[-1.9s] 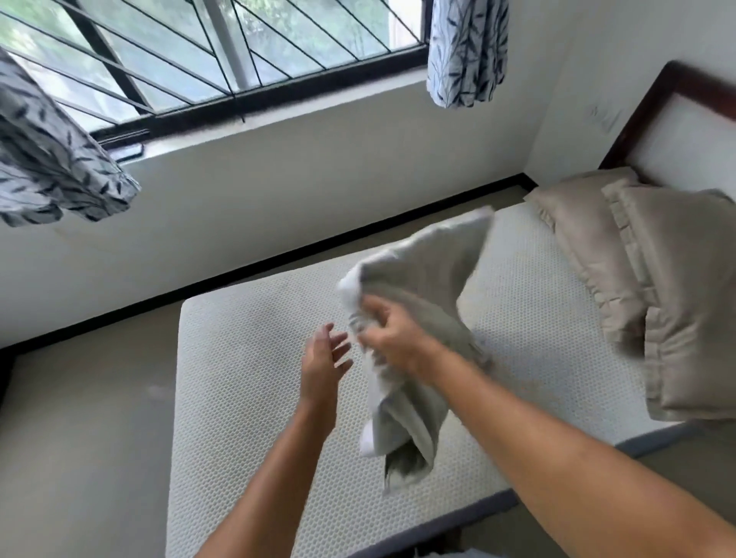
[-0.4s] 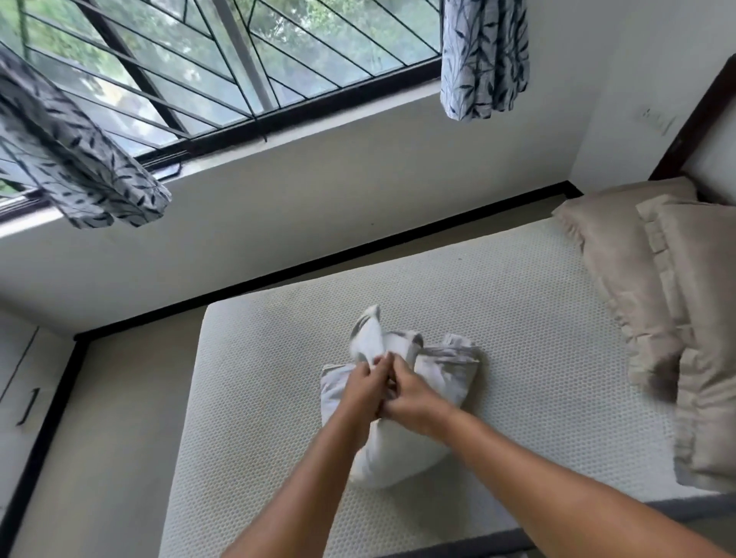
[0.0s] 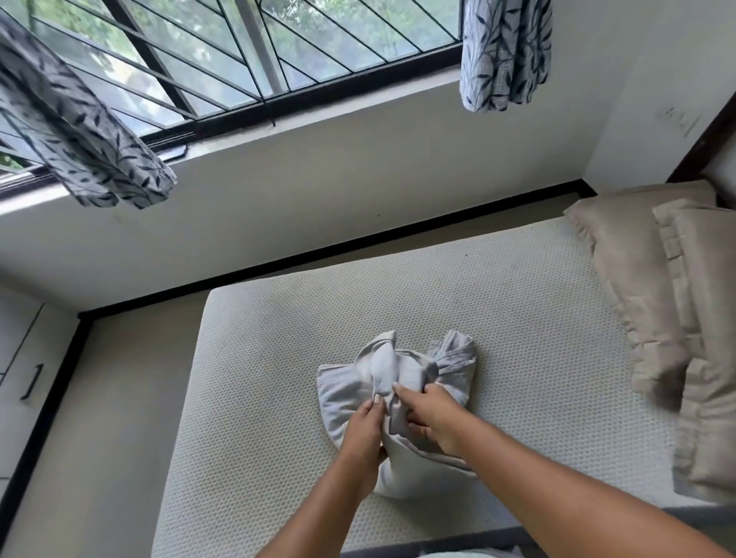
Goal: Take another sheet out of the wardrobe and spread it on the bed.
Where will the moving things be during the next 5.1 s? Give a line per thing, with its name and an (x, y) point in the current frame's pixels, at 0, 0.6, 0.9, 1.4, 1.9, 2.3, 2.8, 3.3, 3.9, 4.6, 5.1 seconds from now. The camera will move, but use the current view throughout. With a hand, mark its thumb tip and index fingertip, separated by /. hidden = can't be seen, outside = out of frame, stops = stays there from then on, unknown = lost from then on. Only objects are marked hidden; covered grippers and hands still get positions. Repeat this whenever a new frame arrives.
light grey bed sheet: (397, 408) (387, 277) (405, 285) (460, 355) (451, 368) (454, 376) (450, 381) (437, 395) (374, 209) (449, 358) (441, 367)
left hand: (384, 399)/(402, 403) (179, 272)/(167, 269) (222, 272)/(233, 269) (436, 463)/(432, 465) (346, 389)/(353, 387) (429, 436)/(428, 420) (380, 400)/(376, 425) (300, 354)/(311, 355) (54, 259)/(96, 241) (426, 407)/(434, 400) (339, 367)/(385, 378)
right hand: (393, 385)/(404, 399) (607, 177)/(598, 169) (589, 236)/(588, 247) (401, 394)/(409, 403) (390, 448)/(357, 437) (407, 401)/(402, 407) (441, 368)/(428, 378) (476, 308)/(461, 314) (671, 127)/(657, 99) (429, 356)/(427, 380) (403, 409)/(386, 401)

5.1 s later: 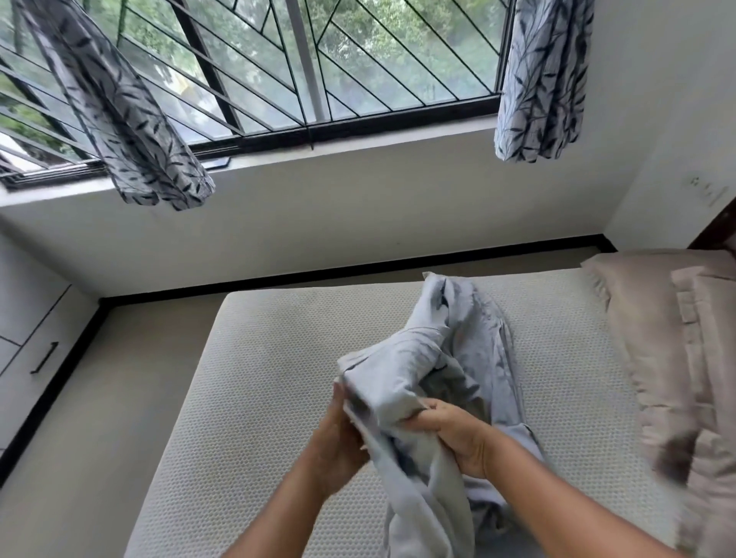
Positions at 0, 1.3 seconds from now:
light grey bed sheet: (443, 397) (414, 420)
left hand: (344, 383)/(386, 400) (339, 412)/(344, 429)
right hand: (400, 432)/(385, 421) (331, 437)/(336, 454)

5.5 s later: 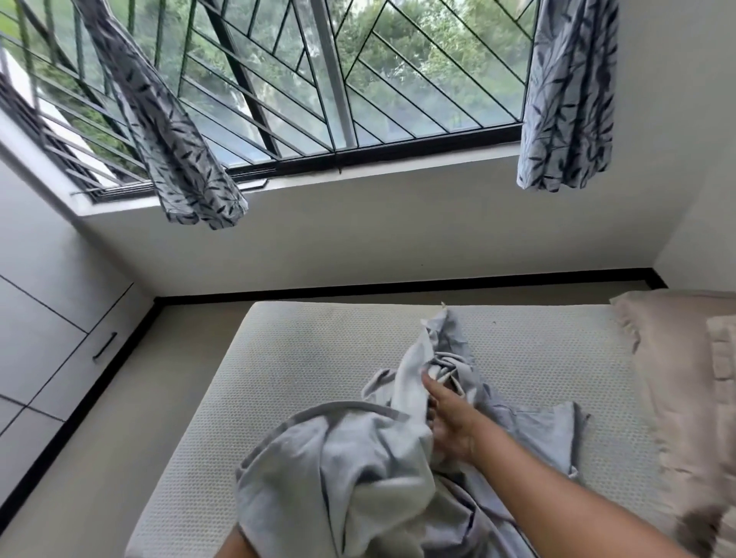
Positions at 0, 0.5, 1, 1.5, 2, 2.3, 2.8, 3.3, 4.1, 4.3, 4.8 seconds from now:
light grey bed sheet: hidden hidden (437, 419) (384, 412) (322, 449) (321, 433) (295, 459) (262, 508) (109, 499) (95, 495) (159, 433)

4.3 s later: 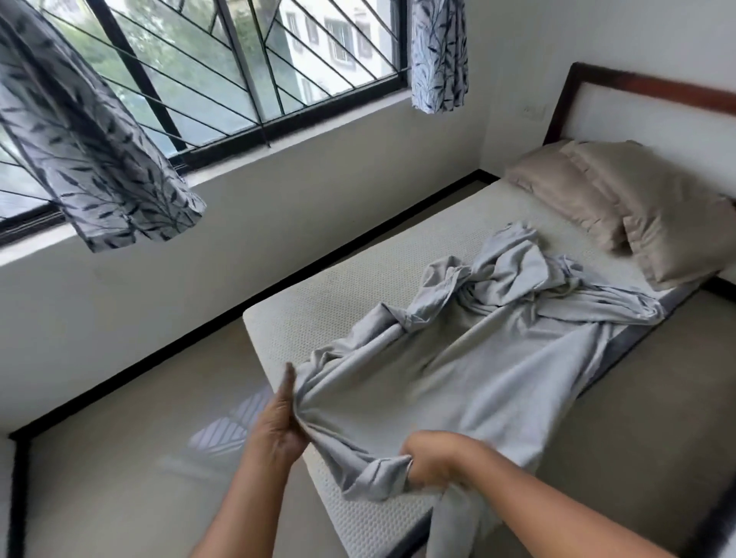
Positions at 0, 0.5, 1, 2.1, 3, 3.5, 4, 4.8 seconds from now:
light grey bed sheet: (477, 357) (448, 311) (388, 309) (359, 287) (362, 306) (337, 315) (327, 311) (363, 337)
left hand: (294, 362)/(327, 370) (318, 390)/(324, 383) (292, 309)/(304, 318) (256, 262)/(261, 271) (259, 319)/(248, 322) (253, 305)/(248, 308) (220, 335)/(217, 338) (269, 383)/(284, 373)
right hand: (405, 480)/(415, 480) (385, 367)/(367, 366) (376, 397)/(365, 393) (364, 480)/(373, 458) (304, 345)/(320, 349) (306, 357)/(312, 358) (292, 370)/(291, 369) (299, 418)/(318, 424)

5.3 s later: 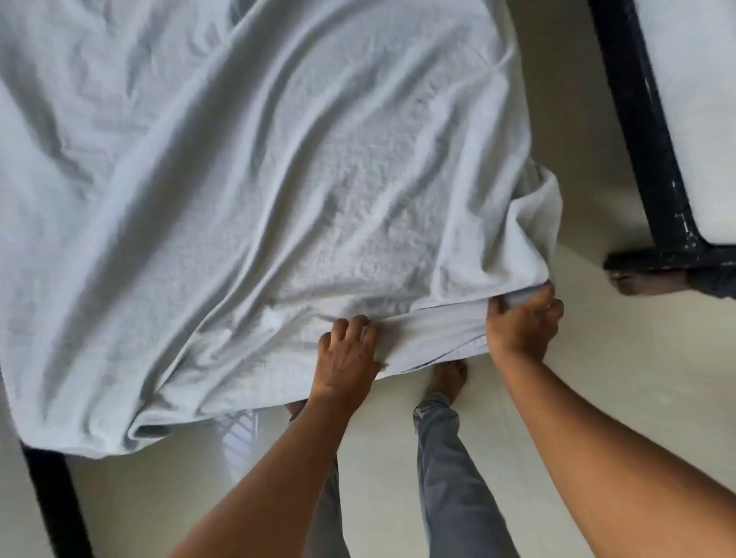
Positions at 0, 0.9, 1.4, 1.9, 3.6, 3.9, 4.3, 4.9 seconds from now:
light grey bed sheet: (276, 207) (352, 131) (349, 141) (376, 135) (400, 116) (380, 117) (388, 133) (348, 149)
left hand: (383, 367)/(374, 329) (487, 323)/(484, 301) (494, 307)/(487, 303) (529, 295)/(529, 280) (545, 281)/(516, 263) (524, 262)/(502, 252) (548, 281)/(531, 267) (508, 316)/(522, 284)
right hand: (494, 299)/(544, 289) (635, 316)/(645, 330) (551, 301)/(550, 307) (567, 325)/(558, 321) (537, 303)/(513, 301) (503, 317)/(512, 317) (556, 295)/(533, 289) (567, 300)/(550, 318)

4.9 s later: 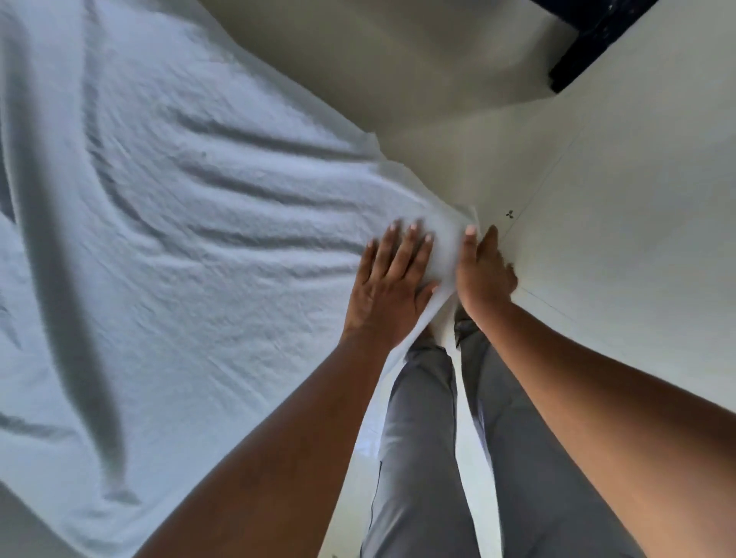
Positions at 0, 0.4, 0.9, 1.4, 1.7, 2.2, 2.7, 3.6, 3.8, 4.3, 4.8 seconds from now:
light grey bed sheet: (184, 253) (177, 338) (177, 338) (154, 388) (168, 393) (174, 418) (169, 435) (206, 440) (201, 437) (78, 461) (78, 461)
left hand: (430, 283)/(421, 239) (326, 456)/(323, 407) outside outside outside/(207, 545) outside outside outside/(238, 553) outside/(212, 550) outside outside
right hand: (475, 220)/(494, 230) (379, 404)/(399, 347) outside/(223, 543) outside outside/(222, 542) (207, 553)/(198, 542) (217, 548)/(210, 538) (298, 496)/(299, 479) (280, 469)/(278, 461) (233, 520)/(287, 476) outside

